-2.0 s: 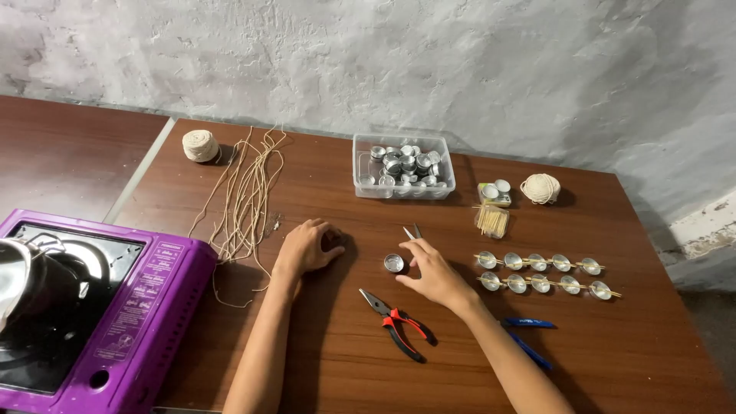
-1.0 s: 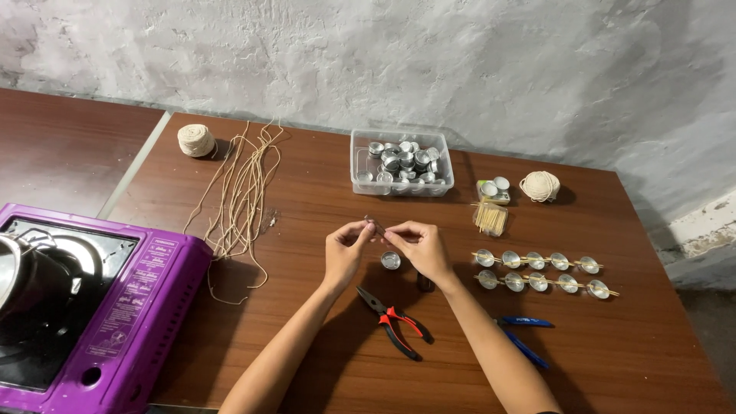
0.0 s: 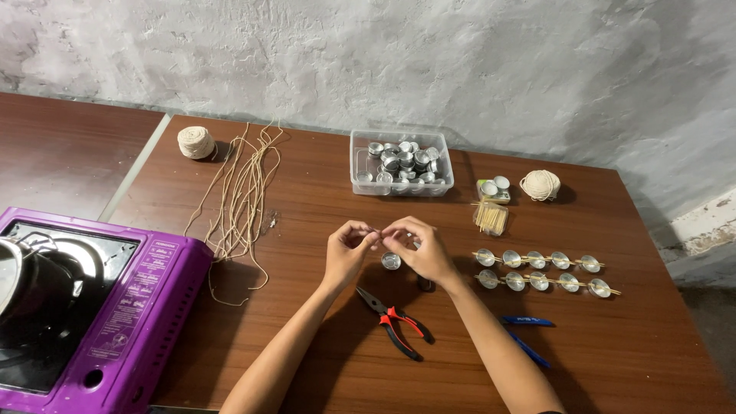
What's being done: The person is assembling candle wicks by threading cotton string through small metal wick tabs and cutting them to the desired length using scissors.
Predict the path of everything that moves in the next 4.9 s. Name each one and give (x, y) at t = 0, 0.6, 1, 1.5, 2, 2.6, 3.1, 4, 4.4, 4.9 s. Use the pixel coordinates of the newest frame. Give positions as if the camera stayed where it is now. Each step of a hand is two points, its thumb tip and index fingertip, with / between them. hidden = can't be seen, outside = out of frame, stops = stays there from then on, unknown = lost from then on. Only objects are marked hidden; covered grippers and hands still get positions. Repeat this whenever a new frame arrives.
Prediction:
left hand: (377, 234)/(372, 230) (383, 234)/(382, 228) (382, 234)/(383, 225) (380, 233)/(378, 230) (377, 230)/(378, 230) (382, 237)/(379, 222) (388, 242)/(389, 234) (392, 243)/(391, 232) (389, 239)/(388, 230) (388, 242)/(395, 230)

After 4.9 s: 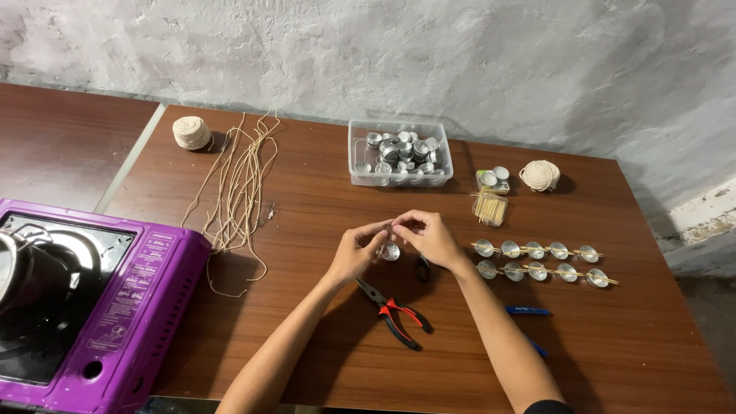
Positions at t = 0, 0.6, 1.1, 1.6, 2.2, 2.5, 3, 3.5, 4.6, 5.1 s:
large metal paper clip: (390, 225) (393, 225) (387, 222) (388, 228) (384, 222) (386, 225) (384, 223) (373, 217) (392, 230) (389, 228)
left hand: (388, 233)/(395, 221) (394, 242)/(391, 226) (382, 227)/(383, 220) (381, 230)/(389, 235) (372, 222)/(380, 222) (376, 225)/(383, 223) (370, 220)/(383, 216) (366, 217)/(370, 210) (390, 237)/(385, 220) (387, 234)/(384, 220)
right hand: (394, 229)/(391, 224) (400, 227)/(397, 224) (397, 226)/(398, 222) (401, 219)/(399, 218) (401, 227)/(400, 224) (405, 227)/(403, 222) (402, 224)/(401, 221) (424, 263)/(433, 244) (400, 229)/(400, 228) (403, 224)/(402, 224)

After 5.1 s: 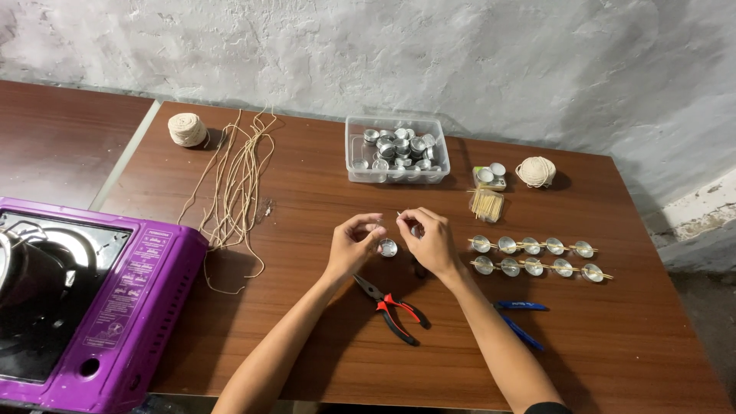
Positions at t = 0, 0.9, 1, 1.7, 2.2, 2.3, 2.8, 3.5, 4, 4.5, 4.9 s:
blue-handled wire cutters: (513, 315) (513, 315) (513, 315) (513, 315) (513, 315) (513, 315) (513, 315) (513, 315) (515, 320) (428, 276) (412, 265)
right hand: (400, 220)/(399, 219) (391, 238)/(391, 233) (389, 238)/(390, 235) (391, 230)/(390, 229) (394, 229)/(392, 226) (394, 232)/(393, 227) (400, 231)/(401, 215) (491, 310)/(494, 269) (511, 344)/(525, 311) (429, 265)/(403, 279) (417, 254)/(391, 276)

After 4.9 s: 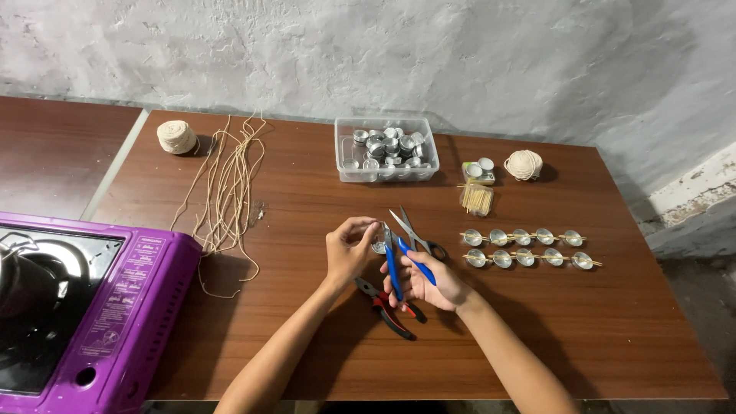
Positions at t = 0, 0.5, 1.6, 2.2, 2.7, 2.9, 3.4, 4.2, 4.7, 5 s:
blue-handled wire cutters: (401, 258) (394, 249) (389, 245) (415, 255) (418, 284) (412, 284) (404, 286) (457, 280) (417, 277) (419, 272)
large metal paper clip: (377, 224) (375, 220) (373, 222) (334, 206) (327, 216) (324, 220) (317, 230) stops
left hand: (380, 225)/(377, 218) (376, 222)/(373, 218) (375, 222)/(374, 217) (333, 205)/(336, 200) (319, 220)/(315, 209) (363, 228)/(366, 224) (390, 263)/(386, 258) (369, 269)/(363, 266) (391, 243)/(385, 243) (393, 242)/(385, 232)
right hand: (409, 250)/(385, 273) (402, 245)/(380, 266) (391, 247)/(385, 266) (416, 262)/(424, 276) (420, 289)/(425, 300) (414, 288)/(422, 302) (408, 297)/(414, 303) (462, 283)/(448, 294) (418, 288)/(414, 301) (412, 288)/(419, 280)

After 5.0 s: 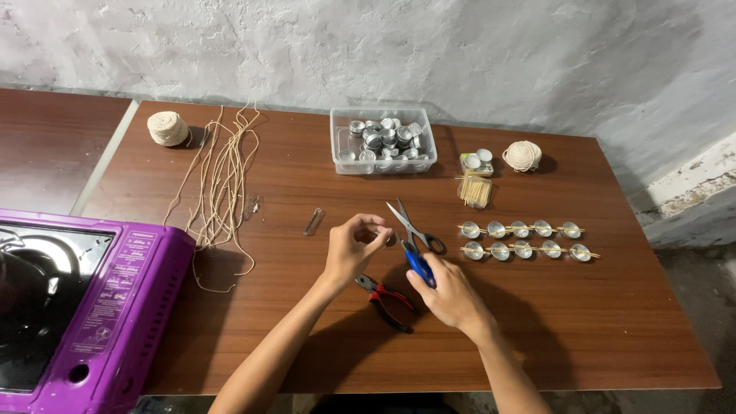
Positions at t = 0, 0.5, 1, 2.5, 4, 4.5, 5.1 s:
blue-handled wire cutters: (417, 263) (419, 252) (415, 254) (447, 283) (482, 289) stops
short piece of thin wire: (390, 231) (392, 233) (388, 230) (363, 216) (386, 247) (395, 263) (367, 231)
left hand: (391, 234)/(383, 223) (390, 235)/(380, 222) (387, 237)/(378, 222) (361, 216)/(364, 210) (385, 244)/(387, 243) (394, 255)/(394, 254) (366, 230)/(368, 227)
right hand: (410, 280)/(417, 271) (410, 262)/(420, 248) (407, 266)/(416, 257) (442, 302)/(453, 268) (400, 262)/(398, 260) (395, 266)/(395, 272) (418, 253)/(416, 251)

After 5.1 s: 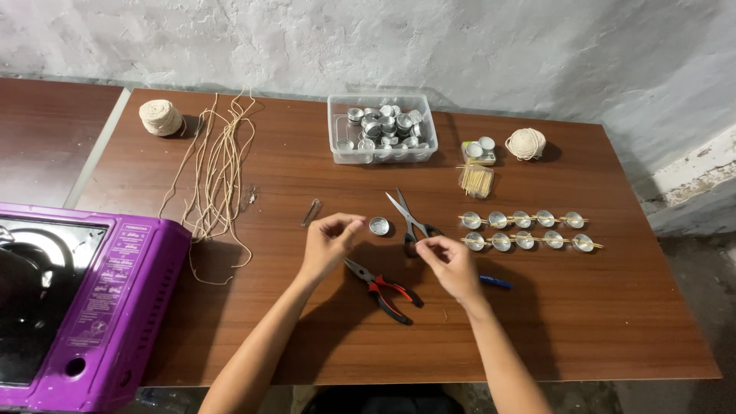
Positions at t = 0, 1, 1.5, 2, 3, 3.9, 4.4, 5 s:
short piece of thin wire: (365, 223) (342, 222) hidden hidden (377, 236) (362, 226) stops
left hand: (364, 222)/(366, 219) (343, 220)/(344, 223) (326, 233)/(322, 213) (321, 242)/(313, 240) (374, 235)/(378, 238) (362, 229)/(364, 234) stops
right hand: (416, 245)/(415, 243) (447, 296)/(451, 309) (446, 304)/(451, 313) (431, 276)/(431, 278) (397, 234)/(394, 237) (465, 194)/(467, 187) (469, 196)/(467, 189) (473, 196)/(471, 190)

